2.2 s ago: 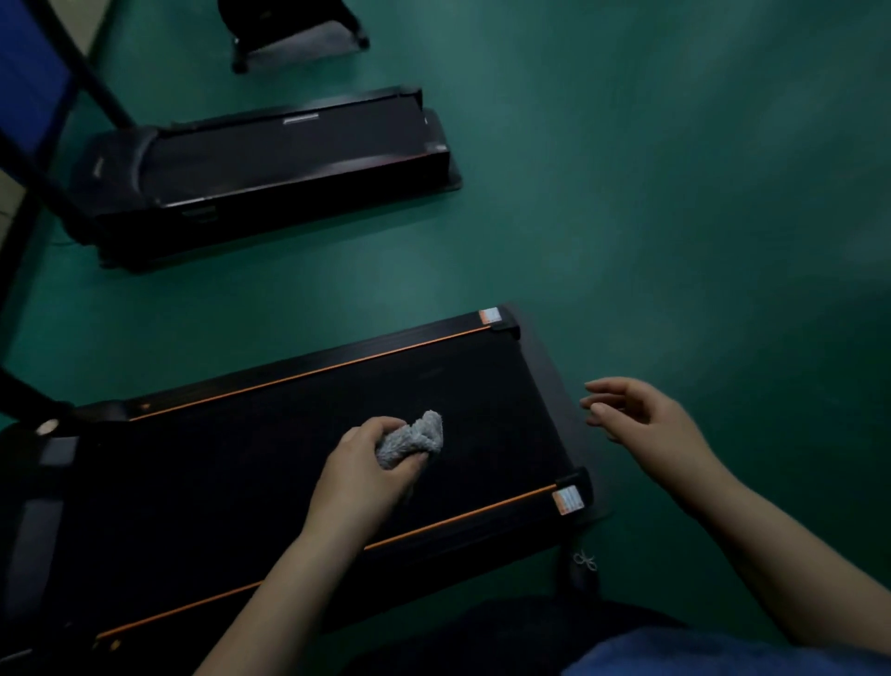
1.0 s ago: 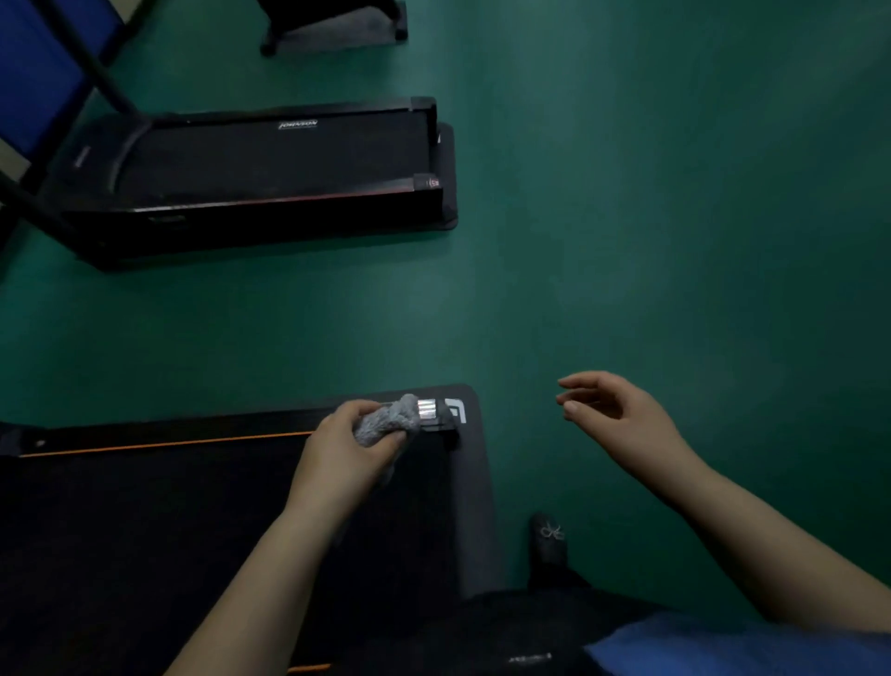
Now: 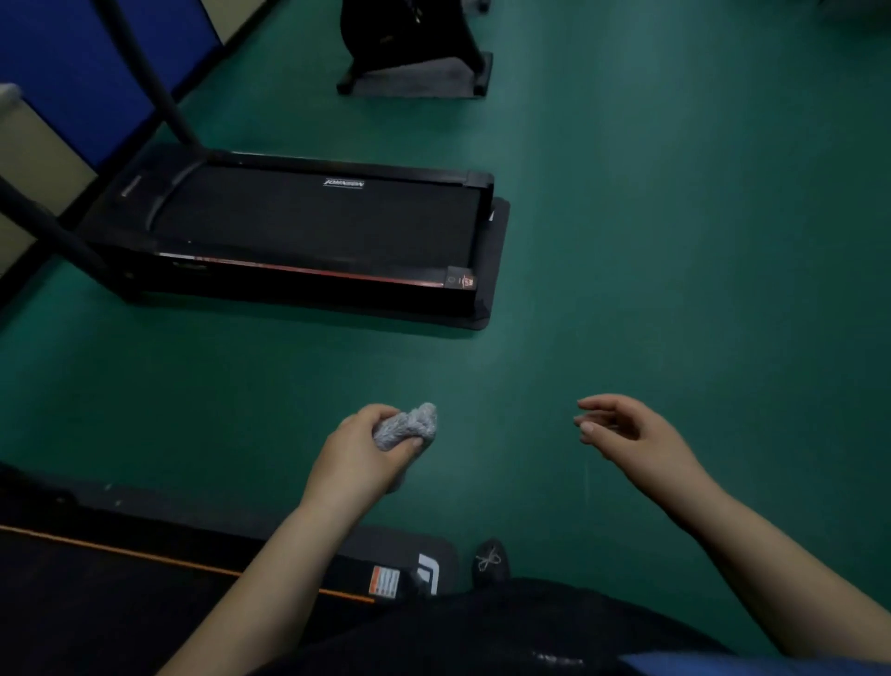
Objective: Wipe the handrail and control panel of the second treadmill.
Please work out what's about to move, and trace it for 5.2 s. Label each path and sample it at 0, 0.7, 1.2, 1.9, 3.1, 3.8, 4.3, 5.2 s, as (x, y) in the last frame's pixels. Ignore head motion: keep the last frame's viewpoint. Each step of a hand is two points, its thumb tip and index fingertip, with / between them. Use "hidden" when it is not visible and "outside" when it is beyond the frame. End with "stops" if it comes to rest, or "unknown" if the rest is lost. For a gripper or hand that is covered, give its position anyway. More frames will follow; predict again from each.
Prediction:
gray cleaning cloth: (408, 428) (329, 235) (193, 230) (64, 157) outside outside outside outside
left hand: (419, 439)/(403, 416) (340, 235)/(322, 232) (197, 224)/(177, 228) (64, 152)/(54, 156) outside outside outside outside
right hand: (581, 426)/(577, 407) (433, 178)/(424, 169) (275, 150)/(264, 142) (129, 91)/(118, 86) outside outside outside outside

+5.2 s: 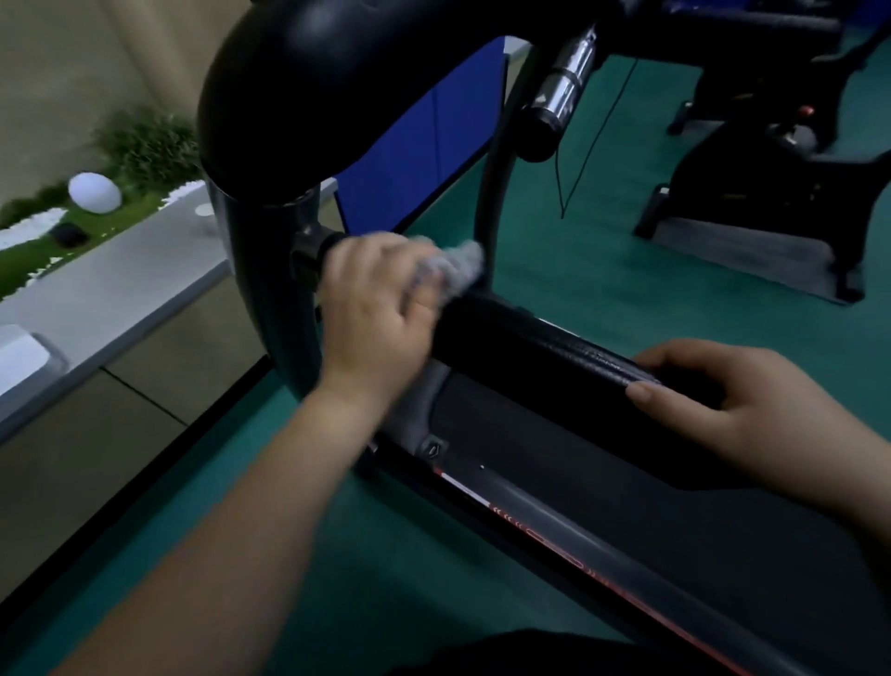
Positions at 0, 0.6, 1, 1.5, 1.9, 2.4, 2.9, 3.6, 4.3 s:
gray cleaning cloth: (445, 270) (386, 260) (323, 255) (347, 285) (441, 323) (535, 371) (701, 413) (687, 381) (517, 348)
left hand: (430, 258)/(429, 254) (390, 283)/(368, 248) (334, 272)/(293, 260) (367, 308)/(331, 292) (456, 350)/(414, 329) (562, 392)/(500, 358) (711, 448)/(692, 399) (628, 378)/(557, 354) (610, 373)/(553, 336)
right hand: (639, 389)/(620, 381) (643, 391)/(624, 380) (643, 393)/(618, 375) (638, 391)/(622, 381) (634, 384)/(625, 392) (642, 352)/(647, 395) (850, 401)/(777, 374) (696, 361)/(648, 363) (501, 300)/(466, 299)

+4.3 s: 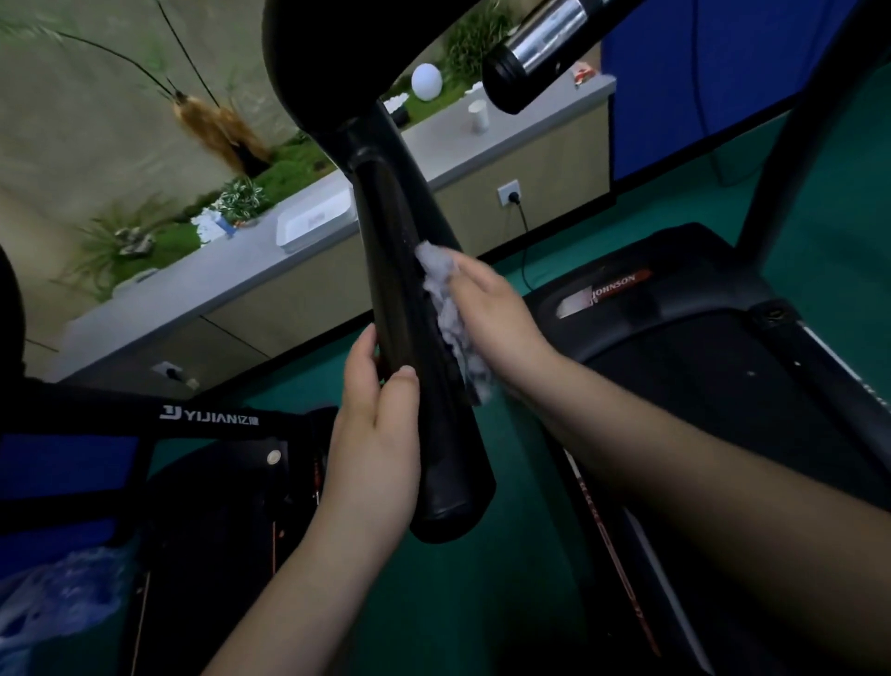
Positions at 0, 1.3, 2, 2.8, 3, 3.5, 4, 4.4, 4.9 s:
gray cleaning cloth: (451, 314) (382, 171) (446, 337) (503, 442) (640, 352) outside outside outside outside
left hand: (401, 361)/(387, 306) (409, 357)/(381, 299) (402, 372)/(382, 312) (399, 358)/(384, 319) (517, 341)/(545, 289) outside outside outside outside
right hand: (442, 262)/(418, 250) (403, 178)/(388, 151) (459, 365)/(428, 312) (517, 447)/(493, 378) (639, 365)/(653, 286) outside outside outside outside

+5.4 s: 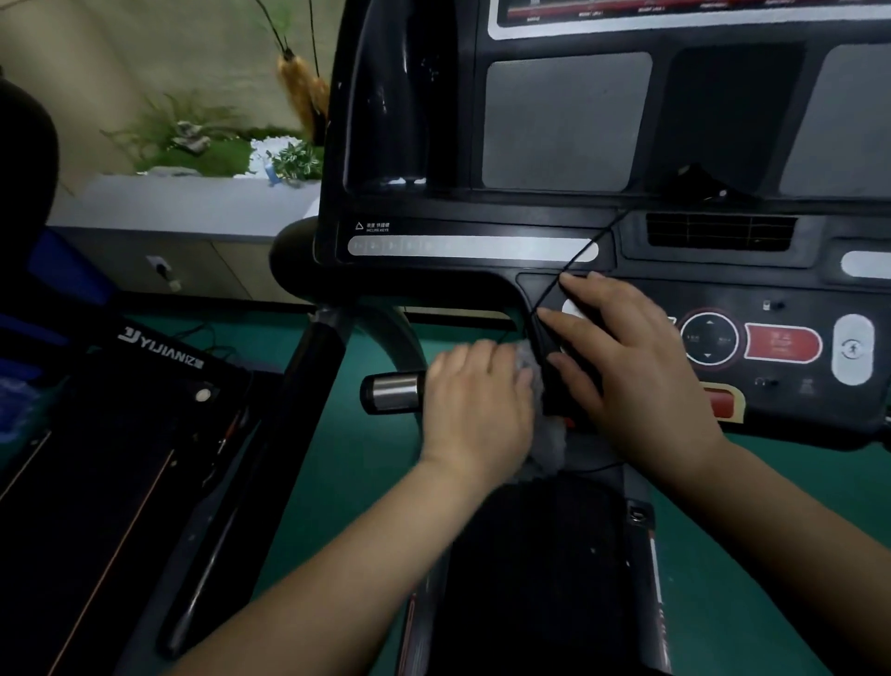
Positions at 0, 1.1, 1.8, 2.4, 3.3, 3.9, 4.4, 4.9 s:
gray cleaning cloth: (532, 414) (396, 450) (400, 428) (357, 340) (353, 168) (429, 174) (432, 187) (348, 117)
left hand: (518, 370)/(502, 369) (332, 421)/(359, 454) (377, 425)/(381, 398) (393, 381)/(389, 349) (316, 171)/(319, 134) (424, 178)/(429, 187) (416, 192)/(431, 190) (356, 157)/(357, 109)
right hand: (558, 351)/(550, 311) (558, 350)/(550, 311) (559, 351)/(552, 310) (587, 332)/(568, 297) (498, 224)/(507, 196) (497, 218)/(504, 199) (499, 221)/(509, 206) (500, 224)/(510, 208)

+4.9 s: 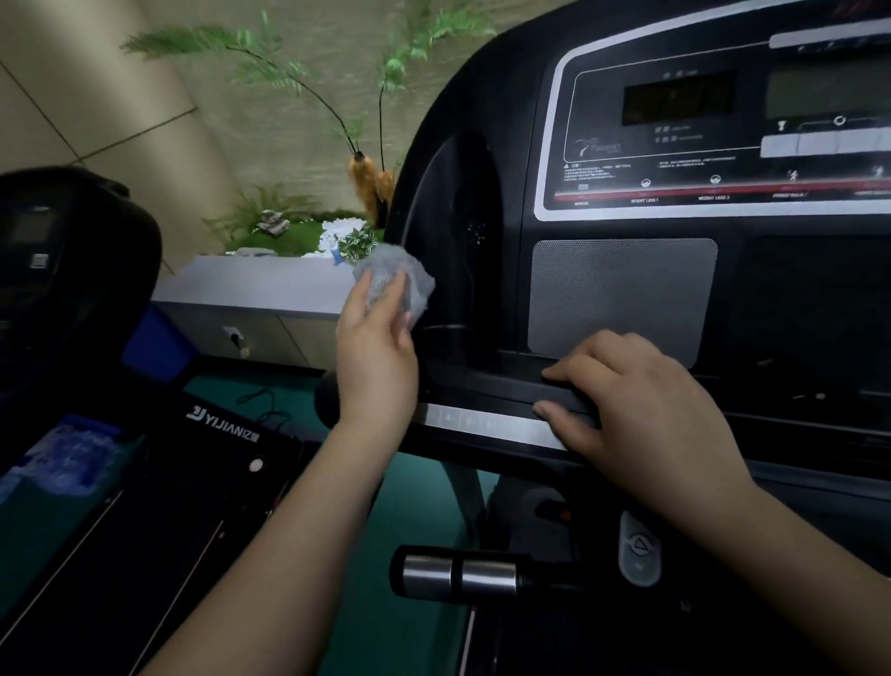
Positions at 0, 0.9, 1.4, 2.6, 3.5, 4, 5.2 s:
gray cleaning cloth: (394, 282) (459, 111) (494, 224) (449, 258) (440, 315) (428, 323) (539, 360)
left hand: (400, 318)/(403, 273) (446, 138)/(448, 95) (476, 257)/(488, 210) (443, 281)/(440, 219) (418, 331)/(456, 322) (418, 341)/(453, 323) (540, 398)/(555, 366)

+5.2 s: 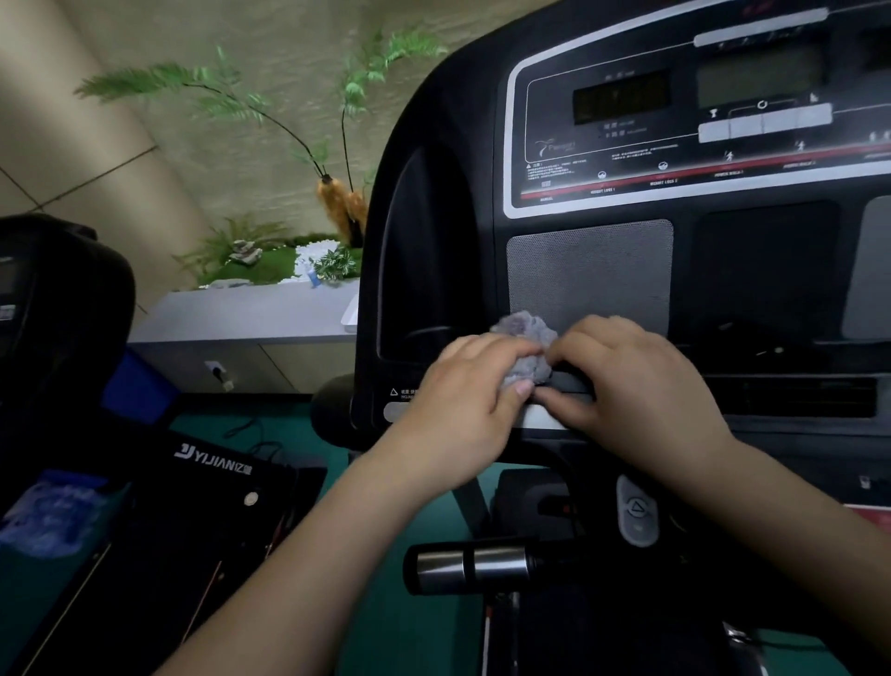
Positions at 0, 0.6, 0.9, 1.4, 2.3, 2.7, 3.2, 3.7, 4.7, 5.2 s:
gray cleaning cloth: (523, 347) (580, 360) (431, 364) (558, 414) outside outside outside outside outside outside
left hand: (528, 382)/(539, 352) (595, 391)/(590, 355) (433, 390)/(434, 358) (551, 457)/(562, 410) outside outside outside outside outside outside
right hand: (538, 392)/(558, 370) (644, 407)/(653, 368) (648, 406)/(654, 367) (653, 405)/(653, 366) outside outside outside outside outside outside

